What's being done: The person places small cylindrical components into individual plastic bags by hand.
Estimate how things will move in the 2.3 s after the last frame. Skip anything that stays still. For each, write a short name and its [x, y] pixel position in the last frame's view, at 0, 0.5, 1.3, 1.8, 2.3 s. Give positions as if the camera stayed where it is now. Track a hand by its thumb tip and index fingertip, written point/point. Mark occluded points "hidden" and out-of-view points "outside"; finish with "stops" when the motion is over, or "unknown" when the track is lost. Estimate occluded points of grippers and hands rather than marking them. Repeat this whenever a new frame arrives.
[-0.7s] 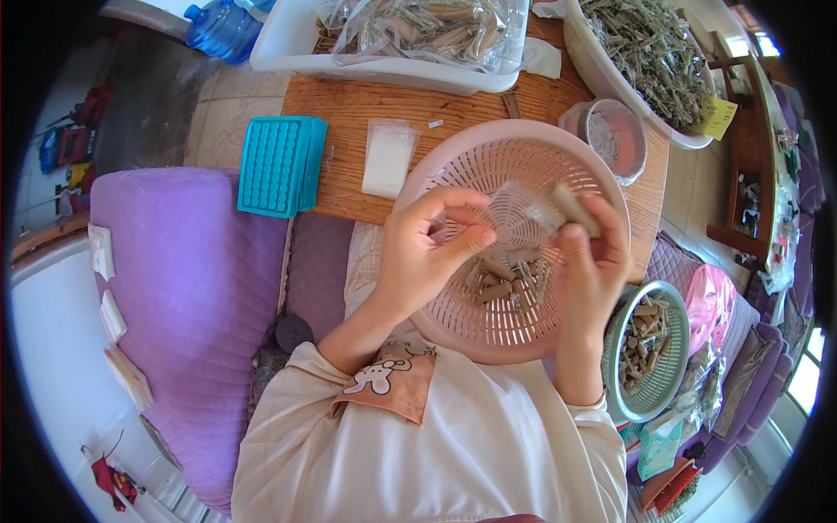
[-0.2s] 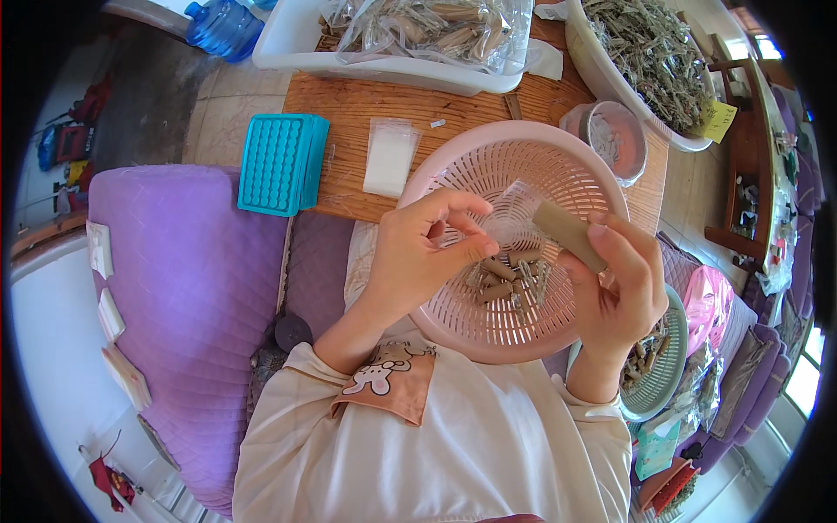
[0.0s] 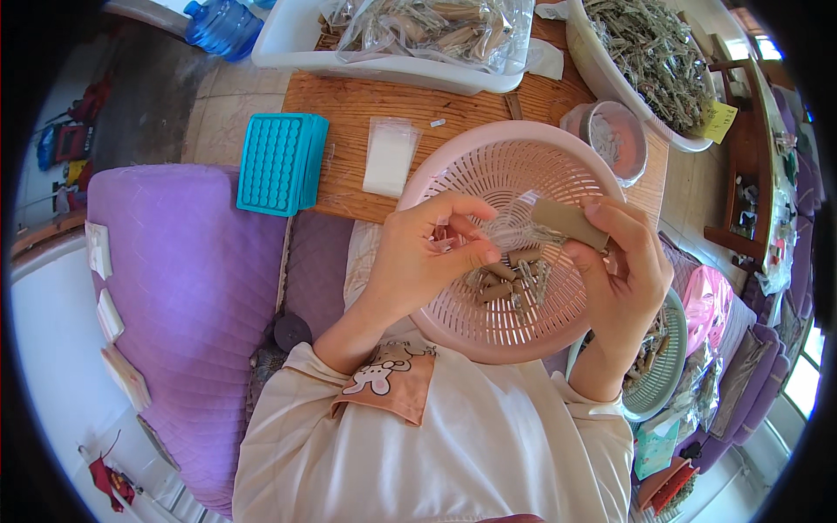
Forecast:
small clear plastic bag: [500, 229] [495, 243] [502, 252] stops
brown cardboard cylinder with small thin components: [569, 225] [569, 226] [550, 231] [523, 225] [519, 227]
left hand: [495, 252]/[489, 216] [500, 265]/[501, 221] [526, 270]/[527, 217] [521, 246]/[521, 195] [507, 247]/[511, 195]
right hand: [566, 241]/[595, 213] [566, 249]/[591, 206] [562, 248]/[565, 200] [542, 256]/[542, 205] [558, 235]/[566, 197]

